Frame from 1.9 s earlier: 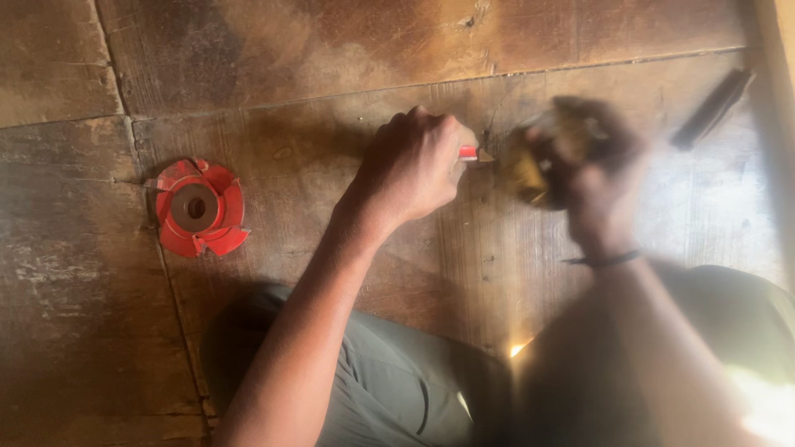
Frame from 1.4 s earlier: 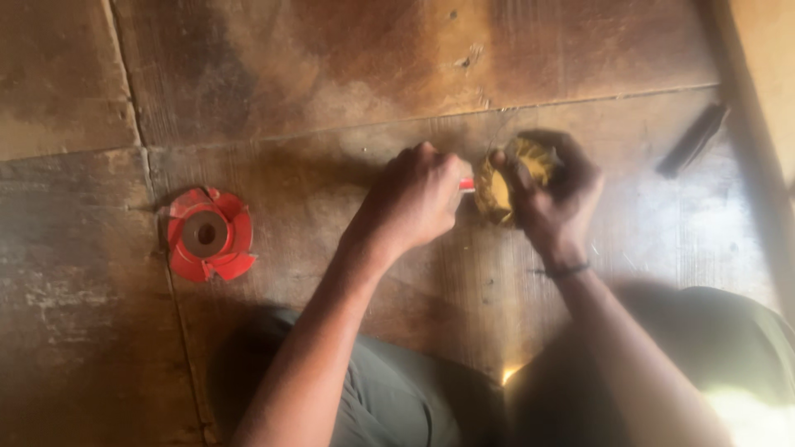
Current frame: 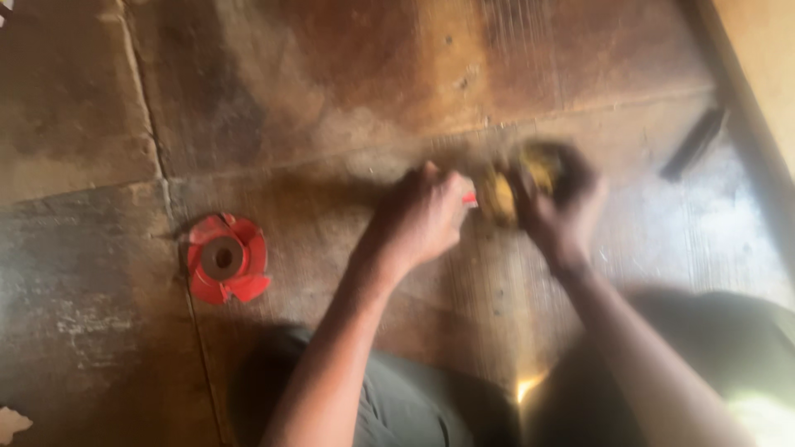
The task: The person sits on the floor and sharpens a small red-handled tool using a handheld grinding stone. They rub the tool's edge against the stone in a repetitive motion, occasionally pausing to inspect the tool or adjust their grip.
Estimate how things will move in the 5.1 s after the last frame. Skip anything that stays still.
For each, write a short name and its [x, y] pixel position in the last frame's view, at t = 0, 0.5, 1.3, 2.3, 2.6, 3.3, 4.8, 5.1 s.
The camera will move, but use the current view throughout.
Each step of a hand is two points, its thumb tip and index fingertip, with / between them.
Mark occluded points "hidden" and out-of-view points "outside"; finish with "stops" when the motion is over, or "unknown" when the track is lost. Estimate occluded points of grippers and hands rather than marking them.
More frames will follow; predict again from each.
small red-handled tool: [470, 200] [470, 210] [472, 206] [471, 208] [476, 215] [473, 215] [474, 210] [475, 209]
round grinding disc: [525, 184] [527, 219] [521, 194] [536, 218] [529, 222] [521, 191] stops
right hand: [510, 167]/[525, 155] [503, 175]/[529, 159] [505, 173]/[523, 163] [521, 184]/[544, 170] [514, 196]/[540, 183] [512, 180]/[535, 174] [517, 177]/[537, 168] [515, 168]/[535, 160]

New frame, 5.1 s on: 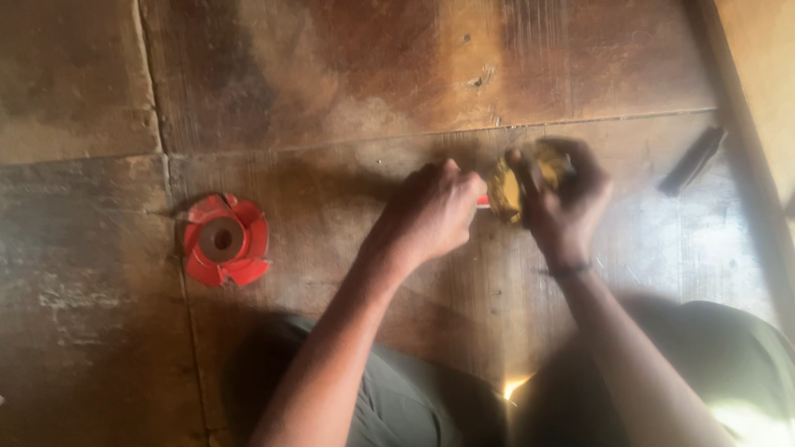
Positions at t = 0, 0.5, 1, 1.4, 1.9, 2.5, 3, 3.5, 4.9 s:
round grinding disc: [530, 181] [532, 197] [536, 211] [531, 197] [536, 208] [536, 205] [530, 177] [535, 212] [536, 188]

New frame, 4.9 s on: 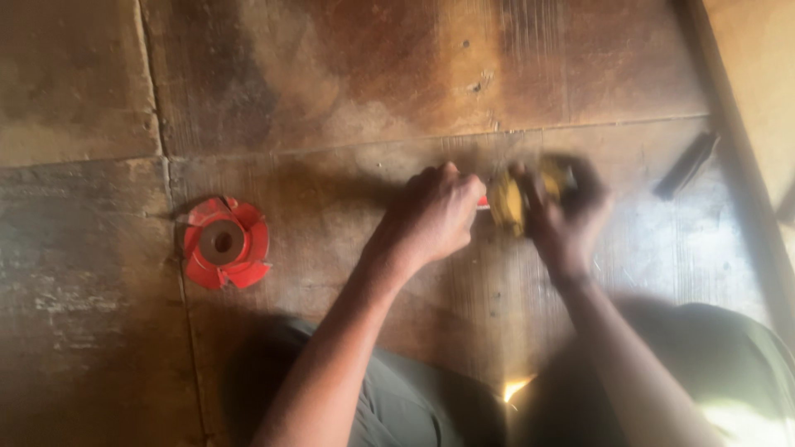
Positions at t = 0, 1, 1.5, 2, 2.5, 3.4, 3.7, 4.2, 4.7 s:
round grinding disc: [532, 195] [534, 221] [533, 193] [527, 182] [531, 221] [530, 218] [530, 217] [531, 185] [530, 197]

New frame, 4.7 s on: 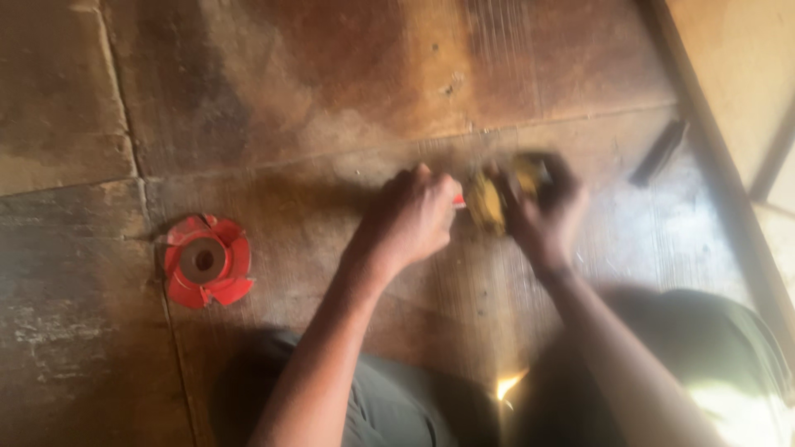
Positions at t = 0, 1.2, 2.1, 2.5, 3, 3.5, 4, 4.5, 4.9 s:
small red-handled tool: [458, 201] [459, 202] [459, 199] [460, 196] [454, 191] [461, 185] [472, 190] stops
round grinding disc: [508, 194] [563, 276] [563, 227] [514, 210] [510, 215] [496, 220] [492, 211] stops
left hand: [438, 212]/[442, 206] [432, 213]/[451, 211] [443, 208]/[446, 212] [444, 208]/[442, 209] [439, 200]/[443, 200] [438, 192]/[442, 190] [456, 198]/[451, 188] stops
right hand: [497, 166]/[513, 160] [557, 284]/[544, 251] [555, 231]/[546, 221] [511, 213]/[501, 207] [505, 227]/[493, 221] [493, 229]/[483, 227] [486, 218]/[478, 216] [490, 219]/[476, 214] [483, 217]/[473, 218]

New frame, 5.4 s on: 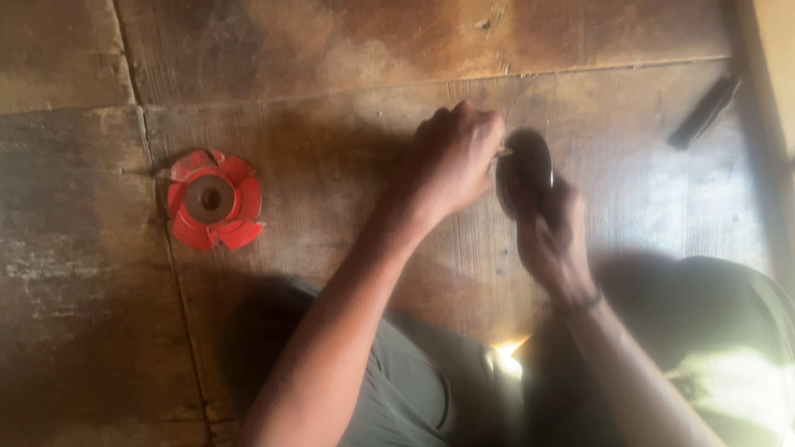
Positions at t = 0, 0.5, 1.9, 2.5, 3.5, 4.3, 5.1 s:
round grinding disc: [524, 174] [523, 171] [523, 176] [525, 197] [524, 179] [527, 193] [527, 194]
right hand: [520, 184]/[512, 195] [525, 190]/[514, 188] [519, 186]/[510, 192] [518, 191]/[505, 180] [519, 180]/[506, 196] [521, 185]/[507, 170] [521, 181]/[512, 167]

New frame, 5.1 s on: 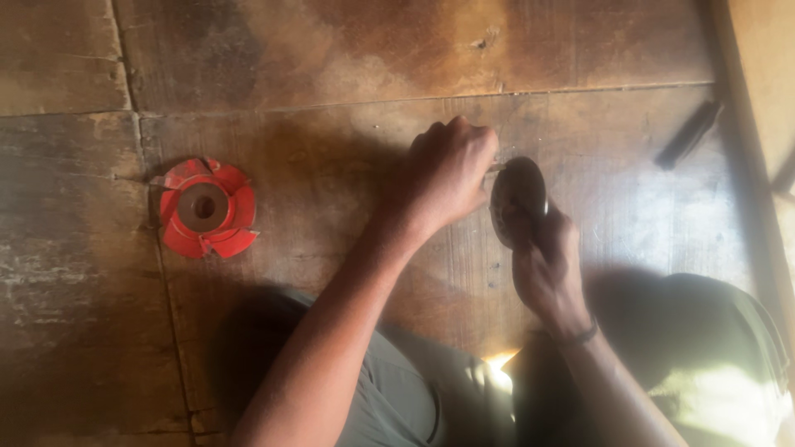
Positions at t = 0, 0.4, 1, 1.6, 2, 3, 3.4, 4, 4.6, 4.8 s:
round grinding disc: [518, 202] [515, 181] [514, 175] [512, 174] [520, 204] [520, 174] [526, 200] [525, 186] [521, 179] [522, 194]
right hand: [512, 190]/[503, 176] [512, 192]/[498, 198] [511, 190]/[500, 181] [510, 188]/[500, 178] [510, 191]/[504, 164] [518, 191]/[506, 184] [520, 190]/[509, 167] [515, 190]/[504, 176] [515, 191]/[504, 182] [513, 192]/[499, 171]

